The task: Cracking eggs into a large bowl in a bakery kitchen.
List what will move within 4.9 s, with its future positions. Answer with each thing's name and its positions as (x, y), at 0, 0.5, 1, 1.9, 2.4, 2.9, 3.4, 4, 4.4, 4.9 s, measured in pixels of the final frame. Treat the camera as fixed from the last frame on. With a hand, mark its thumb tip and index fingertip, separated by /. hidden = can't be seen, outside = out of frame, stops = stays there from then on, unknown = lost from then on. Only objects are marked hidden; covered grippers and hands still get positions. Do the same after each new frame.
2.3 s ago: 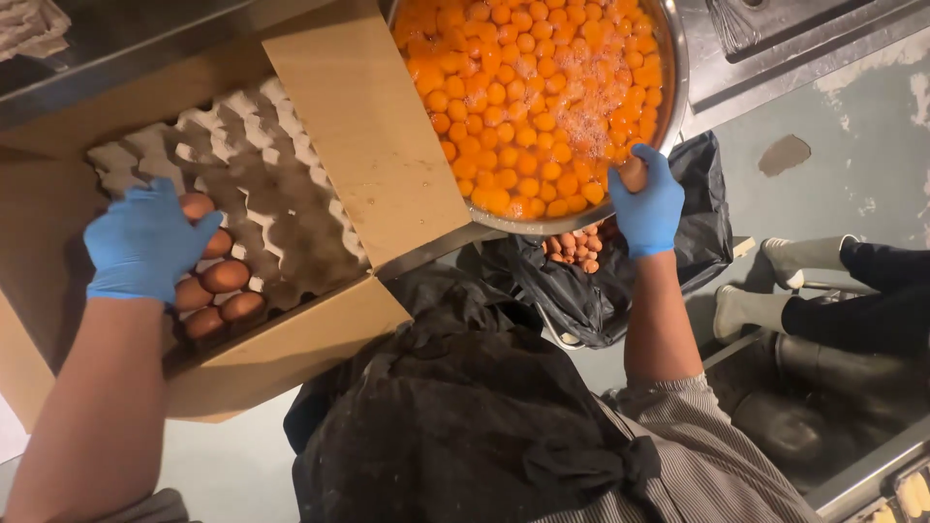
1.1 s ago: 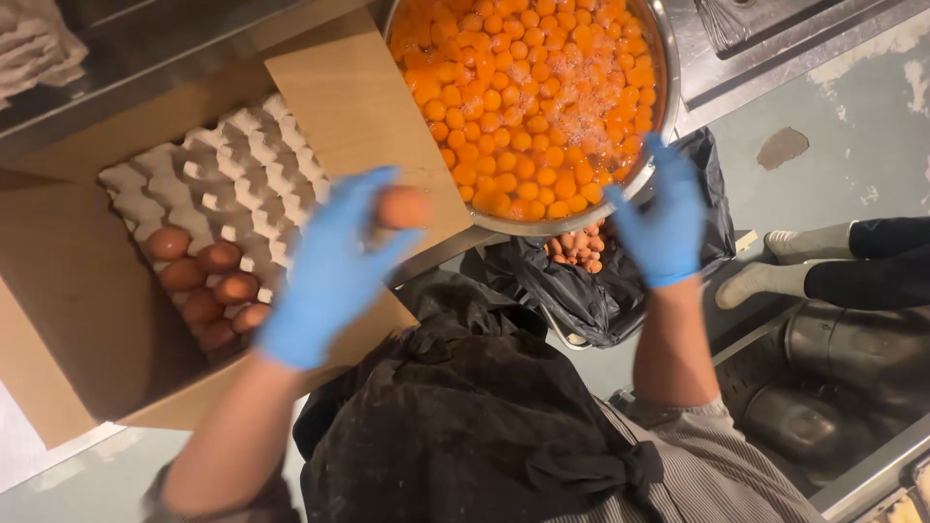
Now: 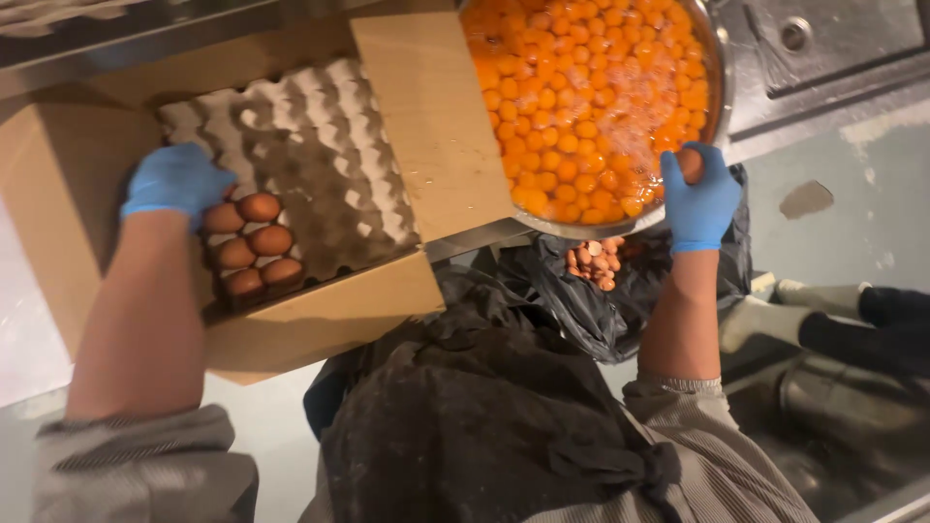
brown egg: hidden (534, 194) (655, 211) (674, 245) hidden hidden hidden hidden hidden hidden
brown egg: (260, 208) (260, 208) (313, 203) (469, 191) (653, 220) (660, 171) (679, 241) hidden hidden hidden
brown egg: (224, 219) (224, 219) (224, 219) (224, 219) (224, 219) (270, 197) (323, 171) (646, 217) (655, 177) (785, 195)
brown egg: (270, 240) (270, 240) (270, 240) (270, 240) (270, 240) (270, 240) (273, 238) (275, 236) (277, 235) (262, 195)
left hand: (227, 177)/(207, 177) (521, 222)/(531, 157) (314, 190)/(286, 149) (466, 218)/(462, 161) (388, 180)/(358, 123) (248, 229)/(220, 221) (338, 194)/(323, 146) (385, 191)/(356, 145) (282, 248)/(261, 224) (282, 228)/(266, 208)
right hand: (667, 158)/(688, 150) (596, 235)/(639, 174) (633, 209)/(653, 187) (671, 204)/(711, 174) (635, 221)/(658, 199) (640, 163)/(664, 152) (685, 227)/(734, 200) (629, 215)/(649, 194) (635, 168)/(657, 154) (767, 183)/(798, 172)

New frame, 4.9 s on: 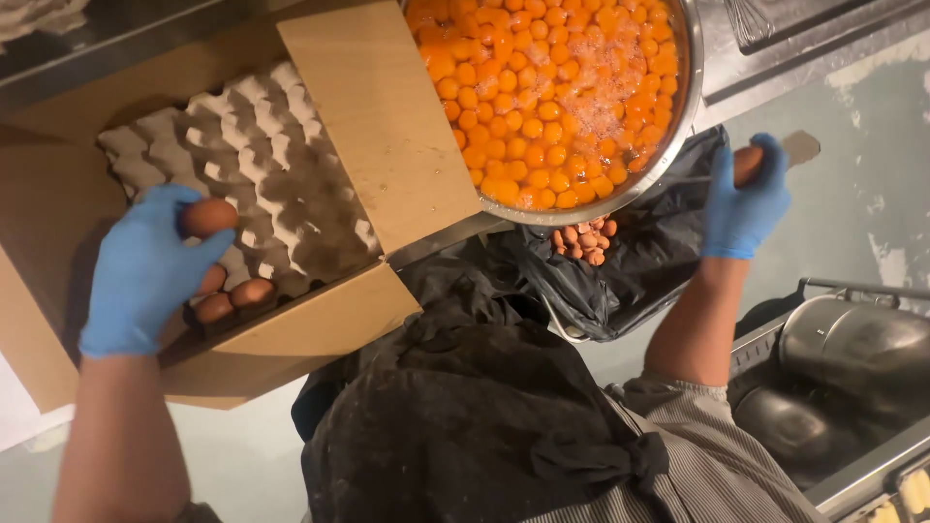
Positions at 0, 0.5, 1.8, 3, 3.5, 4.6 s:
brown egg: (208, 218) (540, 221) (631, 234) hidden hidden hidden
brown egg: (209, 278) (209, 278) (351, 204) (639, 140) (695, 127) hidden
brown egg: (253, 292) (253, 292) hidden (254, 292) (255, 294) (630, 185)
left hand: (235, 249)/(217, 229) (547, 252)/(534, 174) (363, 230)/(343, 177) (261, 291)/(237, 287) (258, 293)/(237, 287) (387, 195)/(358, 159)
right hand: (730, 151)/(760, 136) (520, 227)/(536, 179) (633, 193)/(685, 149) (621, 134)/(632, 119) (674, 122)/(686, 103) (610, 185)/(631, 157)

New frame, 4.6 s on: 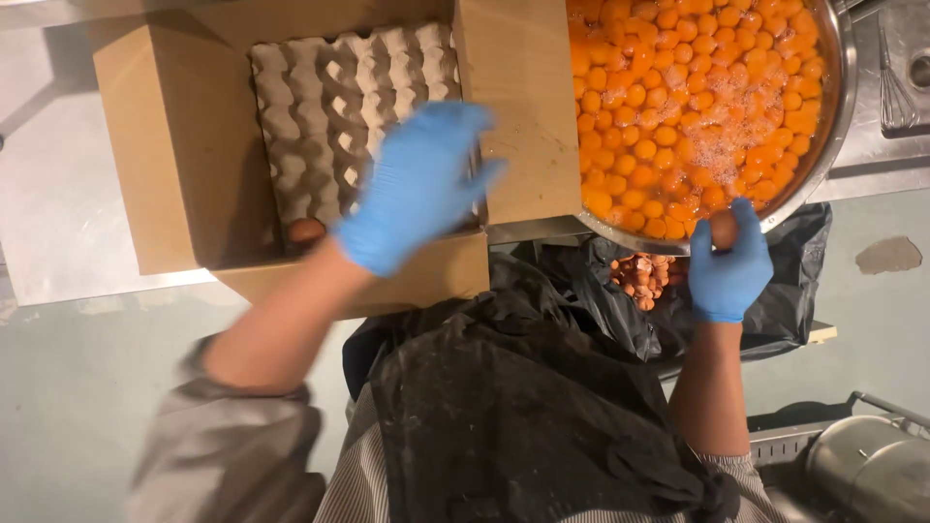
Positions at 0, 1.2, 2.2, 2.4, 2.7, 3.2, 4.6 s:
brown egg: (722, 230) (812, 270) hidden hidden hidden hidden hidden
brown egg: (305, 231) (391, 178) (737, 230) (733, 236) (750, 196) (794, 276) hidden
cardboard egg tray: (365, 138) (365, 138) (365, 138) (365, 138) (372, 131) (380, 121) (383, 139)
left hand: (506, 166)/(489, 125) (397, 207)/(368, 166) (378, 223)/(413, 177) (374, 217)/(417, 183) (385, 209)/(421, 178) (339, 224)/(366, 180) (352, 241)/(346, 238)
right hand: (702, 225)/(733, 202) (796, 258)/(858, 239) (719, 220)/(747, 204) (706, 231)/(733, 212) (724, 187)/(756, 175) (772, 262)/(819, 264) (654, 245)/(660, 232)

